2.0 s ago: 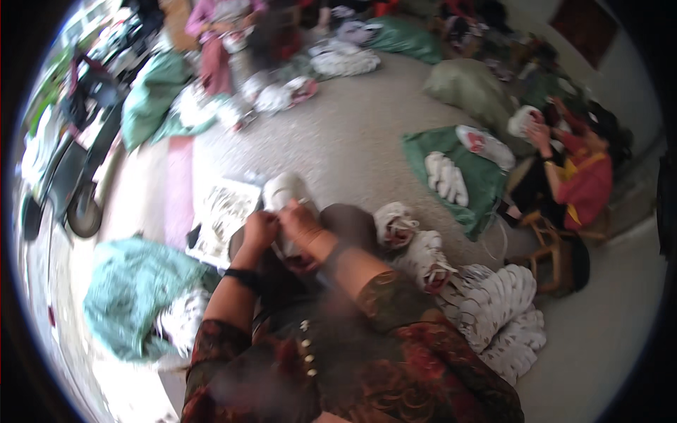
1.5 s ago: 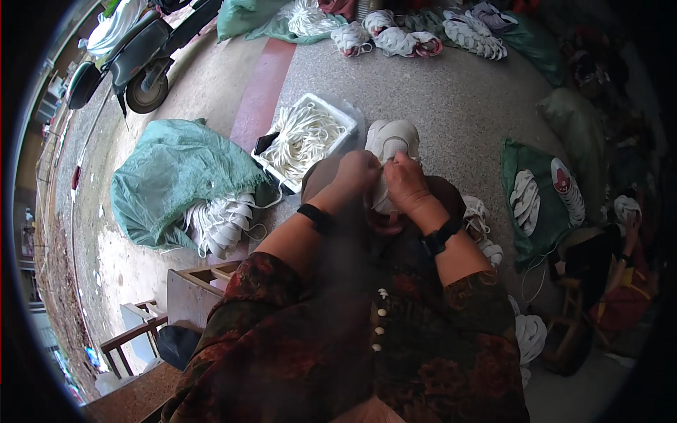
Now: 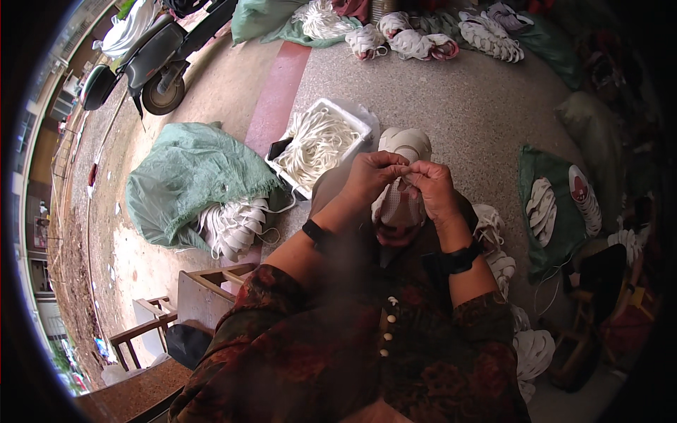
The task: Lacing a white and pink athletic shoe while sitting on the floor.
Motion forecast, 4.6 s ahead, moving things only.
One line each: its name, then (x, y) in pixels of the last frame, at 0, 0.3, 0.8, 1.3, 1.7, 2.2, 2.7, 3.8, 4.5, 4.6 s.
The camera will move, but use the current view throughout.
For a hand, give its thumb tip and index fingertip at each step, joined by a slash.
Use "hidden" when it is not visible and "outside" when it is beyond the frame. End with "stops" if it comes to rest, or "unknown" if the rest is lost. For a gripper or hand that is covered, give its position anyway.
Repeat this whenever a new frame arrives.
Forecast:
flat white shoelace: (405, 171) (409, 176) (405, 174) (533, 177) (526, 216) (524, 219) (526, 218) (520, 217) (524, 218) (525, 221)
left hand: (406, 170)/(407, 167) (409, 178)/(411, 173) (400, 210)/(402, 197) (397, 196)/(400, 186) (401, 168)/(398, 167) (401, 165)/(400, 166) (398, 168)/(402, 161) (396, 167)/(395, 166) (399, 160)/(401, 159) (398, 166)/(400, 161)
right hand: (406, 173)/(401, 172) (407, 178)/(404, 179) (427, 154)/(425, 164) unknown

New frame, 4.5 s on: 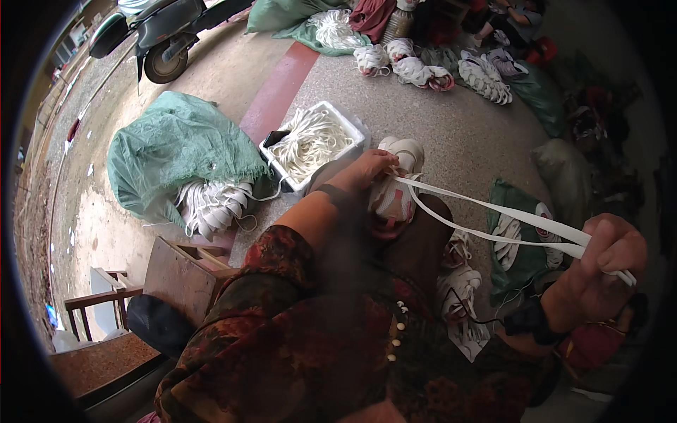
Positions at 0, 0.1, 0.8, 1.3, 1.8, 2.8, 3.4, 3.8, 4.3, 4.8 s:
flat white shoelace: (506, 210) (506, 213) (504, 207) (507, 206) (527, 191) (379, 207) (379, 205) (379, 205) (396, 210) (395, 238)
left hand: (394, 165)/(396, 164) (392, 170)/(394, 167) (385, 170)/(385, 167) (392, 163)/(394, 165) (395, 148)/(395, 145) (403, 225)/(403, 226) (407, 225)/(407, 226) (408, 226)/(405, 227) (426, 236)/(417, 238) (426, 269)/(400, 277)
right hand: (600, 247)/(596, 263) (612, 271)/(596, 263) (616, 270)/(603, 261) (614, 272)/(600, 257) (646, 225)/(629, 209) (410, 169)/(412, 173) (412, 163)/(412, 164) (391, 176)/(394, 176) (387, 168)/(392, 166) (388, 165)/(392, 164)

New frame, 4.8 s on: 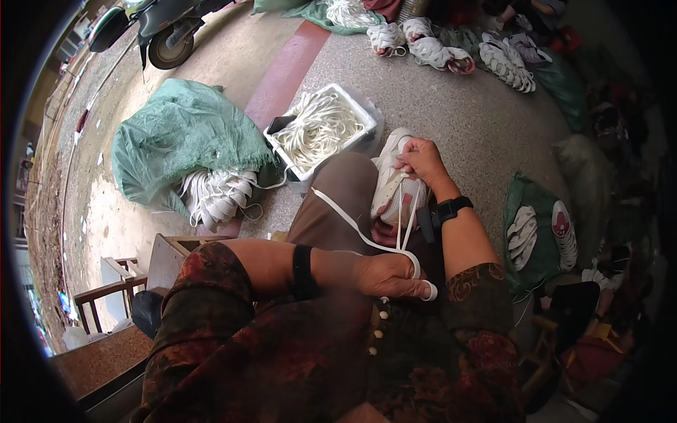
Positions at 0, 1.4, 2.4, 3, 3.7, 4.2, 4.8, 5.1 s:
flat white shoelace: (400, 245) (393, 254) (386, 227) (361, 213) (398, 183) (402, 179) (411, 172) (406, 176)
left hand: (428, 291)/(401, 294) (439, 290)/(430, 276) (421, 268)/(418, 262) (400, 210)/(385, 222) (246, 195)/(243, 197) (397, 190)/(393, 171) (393, 171)/(388, 164) (377, 179)/(374, 178)
right hand: (399, 159)/(403, 158) (402, 193)/(405, 183) (397, 177)/(398, 176) (395, 157)/(394, 159) (501, 252)/(506, 250) (407, 193)/(415, 180) (432, 177)/(432, 179) (430, 195)/(427, 194)

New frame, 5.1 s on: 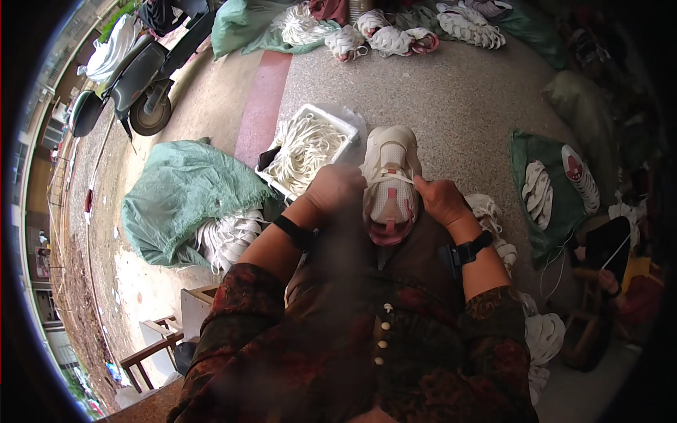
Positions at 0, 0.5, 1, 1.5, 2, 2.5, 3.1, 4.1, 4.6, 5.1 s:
white and pink athletic shoe: (390, 184) (390, 184) (390, 184) (390, 184) (392, 184) (392, 184) (390, 178) (395, 180) (395, 179) (394, 167)
flat white shoelace: (390, 176) (391, 175) (391, 173) (390, 178) (393, 170) (392, 171) (407, 166) (390, 170) (391, 170) (401, 164)
left hand: (362, 188)/(359, 188) (250, 196)/(250, 196) (200, 249)/(198, 252) (349, 210)/(347, 212) (379, 174)/(380, 178) (378, 176)/(378, 181) (399, 185)/(395, 185) (376, 175)/(375, 171) (378, 173)/(374, 173) (391, 187)/(388, 185)
right hand: (422, 186)/(419, 185) (513, 211)/(513, 210) (562, 269)/(562, 272) (427, 212)/(435, 210) (412, 176)/(420, 179) (404, 174)/(412, 175) (408, 182)/(408, 177) (390, 185)/(386, 174) (395, 179)/(389, 175) (393, 176)/(393, 175)

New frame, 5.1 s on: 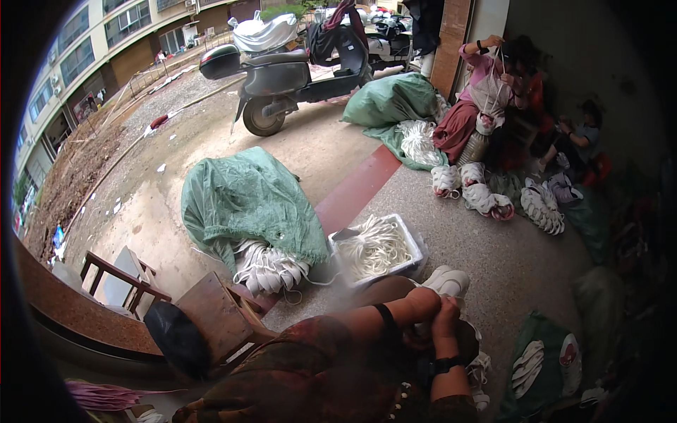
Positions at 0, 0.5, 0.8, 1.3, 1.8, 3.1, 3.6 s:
flat white shoelace: (449, 298) (437, 298) (449, 305) (454, 304) (450, 314) (433, 306) (441, 306)
left hand: (433, 311)/(430, 308) (421, 302)/(423, 302) (424, 305)/(421, 302) (430, 312)/(427, 309) (395, 285)/(393, 278) (311, 263)/(312, 259) (429, 299)/(424, 297)
right hand: (438, 304)/(438, 303) (430, 304)/(430, 303) (486, 316)/(486, 318) (475, 298)/(472, 304) (507, 354)/(506, 357) (497, 388)/(497, 391) (453, 306)/(454, 304)

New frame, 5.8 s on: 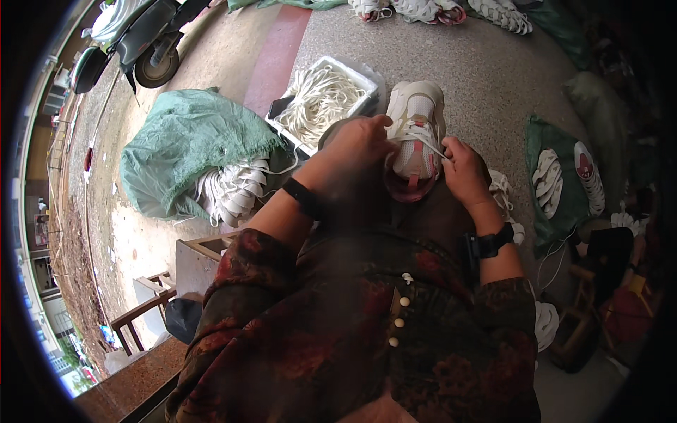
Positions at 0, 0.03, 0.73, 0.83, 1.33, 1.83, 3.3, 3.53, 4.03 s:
white and pink athletic shoe: (414, 141) (413, 140) (412, 140) (412, 140) (412, 140) (413, 140) (401, 131) stops
flat white shoelace: (417, 136) (417, 135) (412, 136) (413, 136) (412, 135) (418, 130) (440, 132) stops
left hand: (390, 144)/(389, 133) (395, 145)/(394, 135) (259, 151)/(260, 150) (237, 163)/(237, 162) (251, 175)/(249, 178) (401, 136)/(399, 139) (385, 138)/(380, 134) stops
right hand: (454, 160)/(452, 148) (448, 156)/(445, 145) (544, 207)/(543, 209) (557, 223)/(556, 225) (527, 237)/(530, 241) (440, 140)/(443, 145) (422, 148)/(424, 147) (415, 147)/(416, 145) (389, 141)/(392, 142)

